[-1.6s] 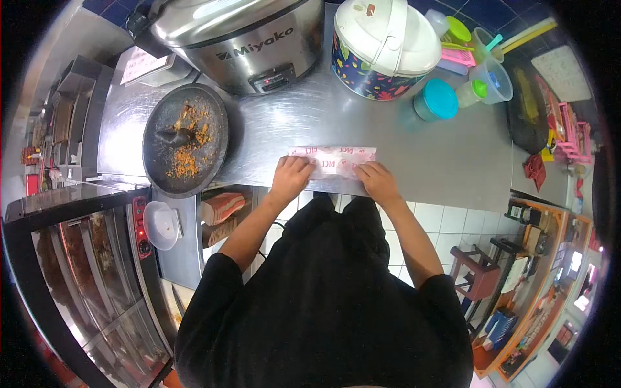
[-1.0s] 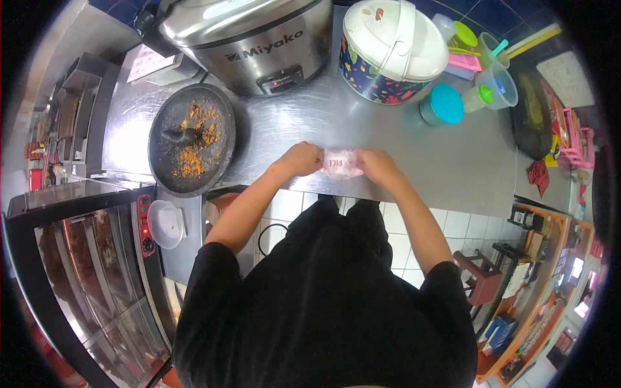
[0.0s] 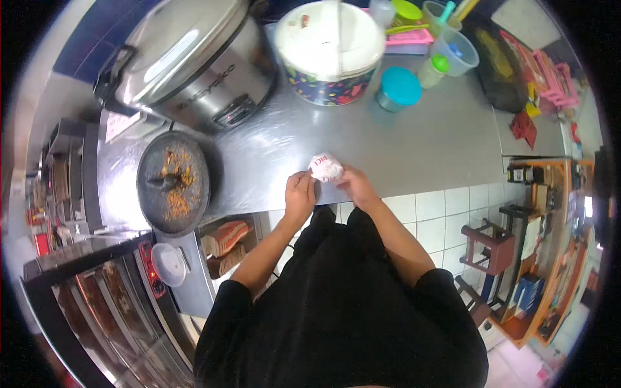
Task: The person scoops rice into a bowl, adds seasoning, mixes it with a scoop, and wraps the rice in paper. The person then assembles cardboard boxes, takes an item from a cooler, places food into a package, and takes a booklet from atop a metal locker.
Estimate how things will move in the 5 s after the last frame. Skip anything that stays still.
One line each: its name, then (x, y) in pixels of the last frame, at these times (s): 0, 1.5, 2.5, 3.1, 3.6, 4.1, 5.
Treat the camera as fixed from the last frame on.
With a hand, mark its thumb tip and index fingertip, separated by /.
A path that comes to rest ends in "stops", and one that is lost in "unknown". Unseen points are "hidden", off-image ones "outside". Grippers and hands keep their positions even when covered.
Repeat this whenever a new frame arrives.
rice portion in pink-printed paper: (325, 168) (453, 151) (443, 151) stops
left hand: (313, 181)/(311, 170) (464, 159)/(458, 141) (499, 192)/(501, 175) (477, 182)/(468, 165) (465, 204)/(465, 199) (336, 370)/(323, 358) outside
right hand: (340, 172)/(335, 166) (454, 245)/(452, 242) (498, 278)/(495, 276) (465, 293)/(461, 294) (471, 281)/(468, 282) (397, 275)/(397, 274) outside

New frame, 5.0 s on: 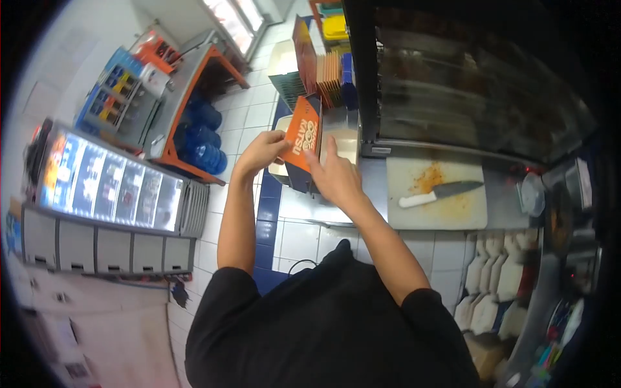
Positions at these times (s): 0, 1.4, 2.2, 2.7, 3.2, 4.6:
orange and blue cardboard meal box: hidden hidden hidden (523, 372) (523, 355) (523, 355)
orange and blue cardboard meal box: (296, 144) outside hidden hidden (542, 355) (546, 332)
left hand: (294, 143)/(296, 146) outside unknown
right hand: (309, 155)/(328, 140) outside unknown

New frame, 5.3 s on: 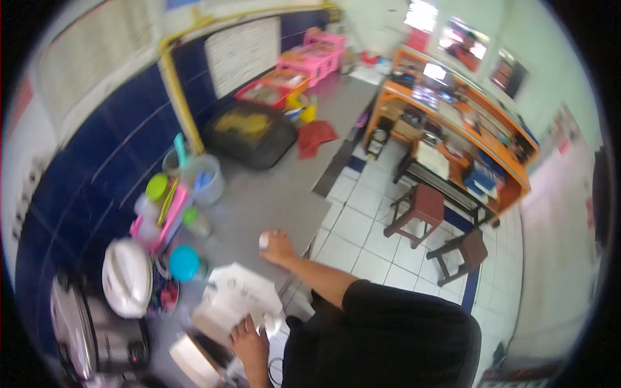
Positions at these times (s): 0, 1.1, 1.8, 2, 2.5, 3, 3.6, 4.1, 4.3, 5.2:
orange and blue cardboard meal box: (233, 306) (252, 292) (274, 289) (274, 288) (275, 291) (282, 301) (281, 304) (296, 197) (296, 218) (269, 203)
orange and blue cardboard meal box: (202, 360) (202, 360) (202, 360) (202, 360) (202, 360) (202, 360) (202, 360) (202, 360) (202, 360) (193, 350)
left hand: (258, 331)/(244, 319) (234, 296)/(221, 297) (250, 307)/(256, 310) (251, 308)/(255, 314) (261, 314)/(264, 321) (258, 317)/(260, 323) (264, 330)/(267, 334) (235, 322)/(231, 321) (221, 326)/(219, 326) (209, 348)/(203, 352)
right hand: (263, 254)/(266, 233) (282, 272)/(287, 283) (296, 269)/(293, 269) (292, 267)/(292, 268) (285, 262)/(288, 266) (293, 280)/(295, 278) (282, 279)/(279, 274) (324, 204)/(330, 180) (330, 215)/(326, 198) (299, 227)/(289, 224)

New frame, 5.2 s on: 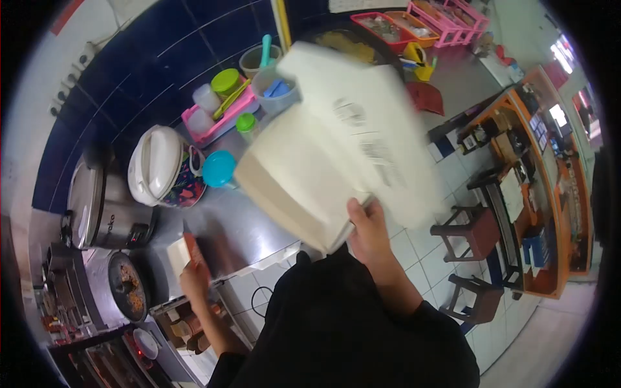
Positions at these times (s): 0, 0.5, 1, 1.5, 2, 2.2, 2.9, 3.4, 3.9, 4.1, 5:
rice portion in pink-printed paper: (323, 179) (323, 179) (326, 175) (319, 180) (273, 174) (273, 174) (273, 174) (273, 174) (273, 174) (273, 174) hidden
orange and blue cardboard meal box: (330, 155) (278, 189) (278, 189) (278, 189) (278, 189) (278, 189) (278, 189) (278, 189) (279, 185) (311, 195) (322, 235)
orange and blue cardboard meal box: (186, 256) (251, 225) (252, 225) (251, 230) (262, 227) (254, 233) (247, 236) (247, 238) (251, 231) (275, 222) (276, 237)
left hand: (201, 262)/(194, 263) (226, 221)/(230, 221) (233, 248)/(227, 245) (233, 252)/(232, 250) (246, 255)/(240, 252) (249, 259)/(236, 254) (220, 224)/(218, 228) (223, 228)/(220, 226) (241, 207)/(239, 203) (267, 194)/(265, 190) (262, 377)/(259, 372)
right hand: (349, 205)/(342, 189) (344, 242)/(342, 224) (323, 190)/(315, 165) (323, 178)/(304, 170) (297, 218)/(305, 206) (302, 257)/(306, 254) (267, 248)/(274, 248) (268, 248)/(275, 243) (304, 218)/(304, 213) (320, 230)/(321, 225) (268, 363)/(270, 358)

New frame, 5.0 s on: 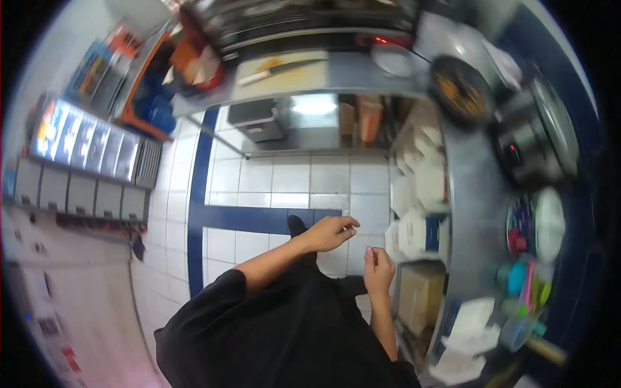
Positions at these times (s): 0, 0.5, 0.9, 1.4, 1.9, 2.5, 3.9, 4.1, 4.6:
gray cooler lid: (253, 111) (253, 111) (249, 116) (228, 104) hidden hidden (253, 114) stops
white wrapped food ball: hidden hidden hidden hidden hidden (229, 145) (384, 225) (476, 298) hidden
left hand: (354, 231)/(356, 225) (227, 142)/(230, 141) (230, 153)/(232, 153) (220, 159)/(223, 159) (222, 172)/(225, 172) (225, 143)/(228, 141) (322, 175)/(327, 171) (371, 186)/(372, 185) (386, 192)/(385, 200)
right hand: (369, 249)/(370, 252) (275, 123)/(277, 129) (274, 103)/(277, 107) (247, 83)/(250, 84) (257, 115)/(262, 112) (219, 123)/(222, 116) (399, 230)/(391, 217) (477, 294)/(485, 300) (492, 283)/(501, 288)

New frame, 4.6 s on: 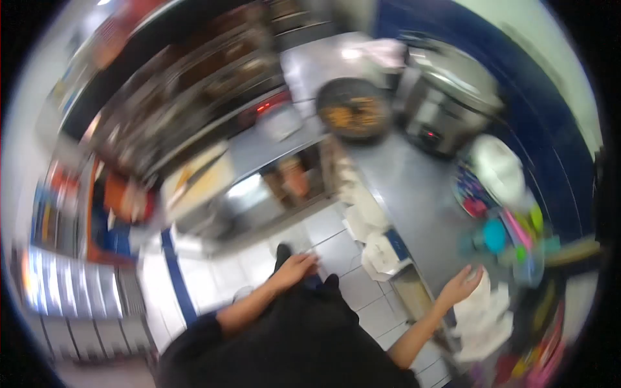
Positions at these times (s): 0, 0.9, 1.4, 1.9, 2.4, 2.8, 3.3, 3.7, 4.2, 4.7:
flat orange packet with oval opening: hidden (121, 60) (121, 60) (141, 40) (83, 64) (55, 196) (208, 314) (210, 337) (212, 325) (191, 272)
left hand: (314, 255)/(320, 260) (136, 172)/(145, 169) (56, 178)/(60, 173) (72, 96)/(77, 89) (70, 106)/(72, 101) (61, 211)/(52, 204) (157, 301)/(158, 287) (167, 322)/(170, 310) (160, 304)/(164, 295) (125, 289)/(132, 286)
right hand: (464, 267)/(476, 263) (77, 122)/(74, 120) (74, 173)/(74, 167) (111, 182)/(108, 171) (121, 245)/(127, 233) (138, 269)/(142, 262) (155, 310)/(157, 309) (170, 329)/(172, 322) (169, 314)/(173, 307) (135, 269)/(134, 261)

